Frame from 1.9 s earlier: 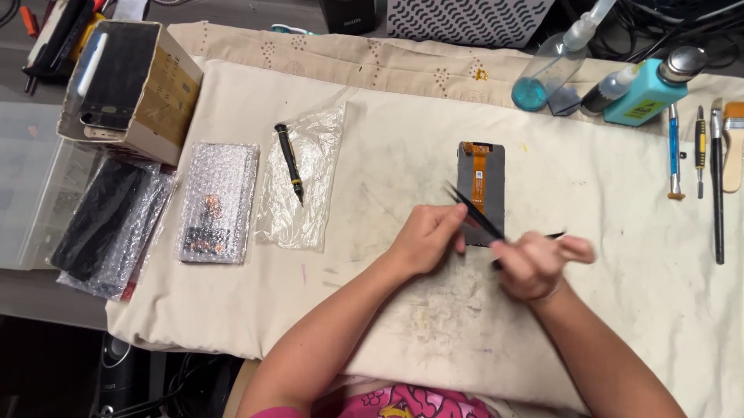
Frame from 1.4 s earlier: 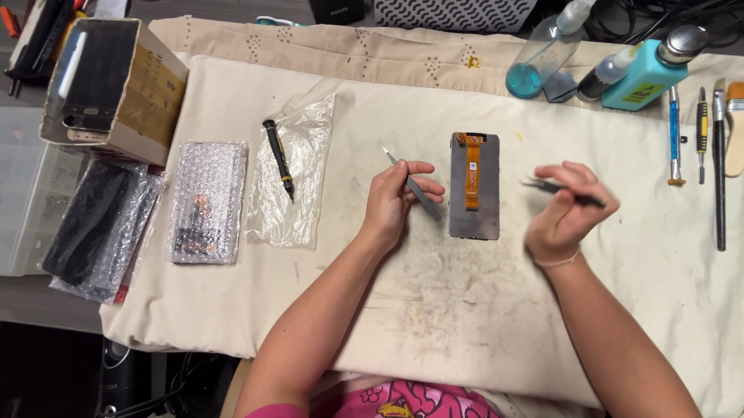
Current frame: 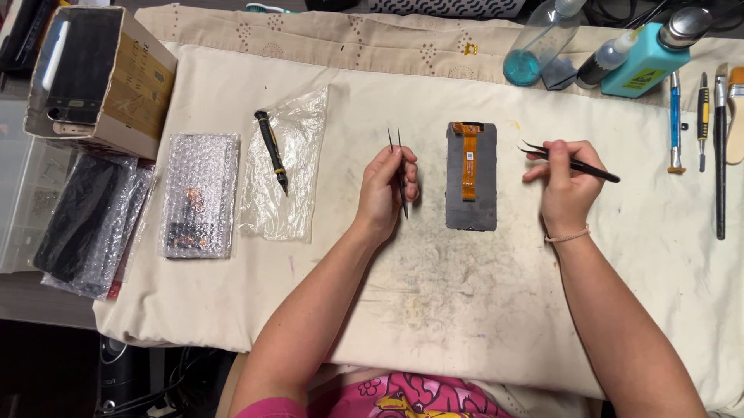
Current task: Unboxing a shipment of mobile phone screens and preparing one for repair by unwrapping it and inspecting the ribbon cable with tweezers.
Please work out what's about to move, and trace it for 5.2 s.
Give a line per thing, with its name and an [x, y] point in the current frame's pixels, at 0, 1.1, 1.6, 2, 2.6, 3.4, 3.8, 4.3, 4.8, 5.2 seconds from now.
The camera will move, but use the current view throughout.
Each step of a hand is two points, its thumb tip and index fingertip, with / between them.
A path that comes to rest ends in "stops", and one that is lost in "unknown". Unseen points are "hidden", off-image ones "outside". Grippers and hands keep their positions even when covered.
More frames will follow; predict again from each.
black curved-tip tweezers: [570, 163] [564, 153] [566, 156] [572, 160] [569, 152] [552, 154] [535, 168] [528, 177] [532, 165] [535, 161]
black straight-tip tweezers: [400, 172] [410, 172] [410, 174] [411, 175] [411, 175] [430, 149] [422, 152] [425, 159] [426, 158] [438, 152]
left hand: [395, 147]/[412, 158] [415, 156]/[417, 157] [417, 157]/[424, 159] [418, 157]/[426, 159] [419, 158]/[427, 160] [453, 141]/[459, 137] [447, 155]/[452, 159] [448, 162]/[447, 168] [450, 162]/[449, 165] [453, 151]/[449, 150]
right hand: [559, 139]/[550, 149] [554, 145]/[553, 134] [557, 149]/[555, 136] [566, 155]/[570, 142] [563, 146]/[553, 131] [525, 148]/[525, 141] [506, 170]/[505, 162] [502, 184]/[497, 175] [503, 169]/[501, 164] [508, 163]/[506, 160]

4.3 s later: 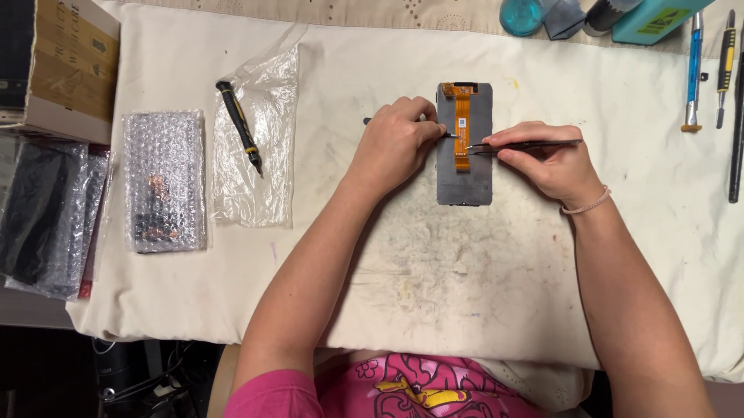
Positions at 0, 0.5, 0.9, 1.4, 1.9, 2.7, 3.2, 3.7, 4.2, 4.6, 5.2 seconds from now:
black curved-tip tweezers: [524, 144] [529, 130] [533, 125] [532, 125] [528, 128] stops
black straight-tip tweezers: [410, 128] [411, 127] [424, 120] [417, 129] [420, 135] [419, 135] [418, 137] [415, 143] stops
left hand: [435, 130]/[436, 137] [438, 130]/[437, 133] [441, 118]/[436, 116] [438, 122]/[445, 120] [443, 134]/[449, 128] [445, 132]/[447, 132] [441, 140]/[444, 140] [439, 145]/[437, 148] [437, 143]/[438, 147] [446, 144]/[444, 139] [443, 137]/[447, 143]
right hand: [495, 153]/[491, 143] [498, 136]/[495, 130] [503, 128]/[501, 124] [501, 127]/[500, 124] [498, 131]/[496, 127] [494, 132]/[493, 128] [497, 130]/[496, 128] [503, 122]/[502, 120] [496, 126]/[495, 124] stops

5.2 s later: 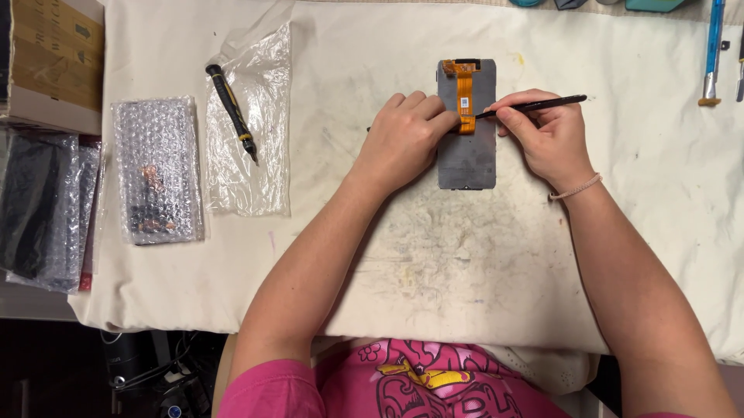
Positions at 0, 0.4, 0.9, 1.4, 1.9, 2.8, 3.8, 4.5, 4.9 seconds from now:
black curved-tip tweezers: [530, 107] [528, 109] [544, 110] [530, 118] [527, 120] [527, 119] [520, 119] stops
black straight-tip tweezers: [416, 128] [417, 140] stops
left hand: [442, 120]/[447, 127] [451, 135]/[449, 140] [470, 179]/[457, 128] [472, 178]/[458, 129] [474, 175]/[456, 118] [470, 173]/[456, 124] [493, 184]/[455, 133] stops
right hand: [494, 110]/[492, 108] [496, 108]/[495, 101] [512, 96]/[514, 88] [495, 111]/[501, 105] [492, 118]/[495, 113] [494, 117]/[498, 112] [488, 121]/[499, 112] stops

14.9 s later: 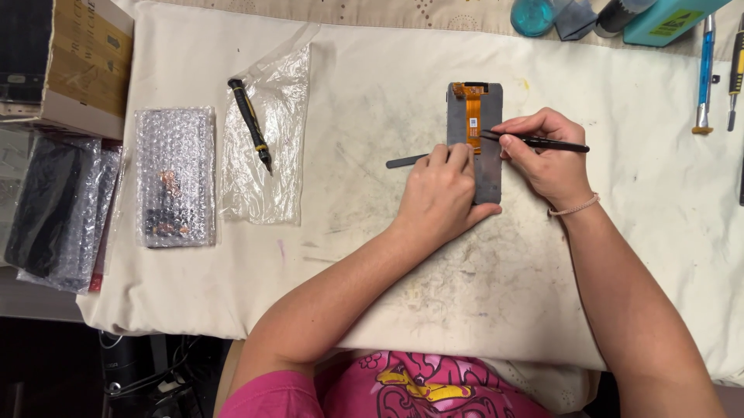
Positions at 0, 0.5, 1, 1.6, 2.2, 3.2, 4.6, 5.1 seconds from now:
black curved-tip tweezers: [535, 142] [540, 139] [557, 76] [543, 98] [519, 102] [518, 103] [509, 109] [512, 112]
black straight-tip tweezers: [429, 158] [411, 125] [416, 117] [413, 88] stops
left hand: [496, 210]/[462, 156] [422, 131]/[434, 114] [431, 115]/[443, 102] [436, 89]/[454, 86] [444, 89]/[450, 98] [454, 93]/[449, 106] [446, 92]/[449, 102] [444, 93]/[449, 102]
right hand: [499, 137]/[509, 134] [506, 131]/[516, 128] [539, 57]/[533, 59] [510, 87]/[505, 89] [490, 97]/[491, 93] [487, 97]/[489, 94] [479, 106]/[485, 99] [479, 107]/[486, 101]

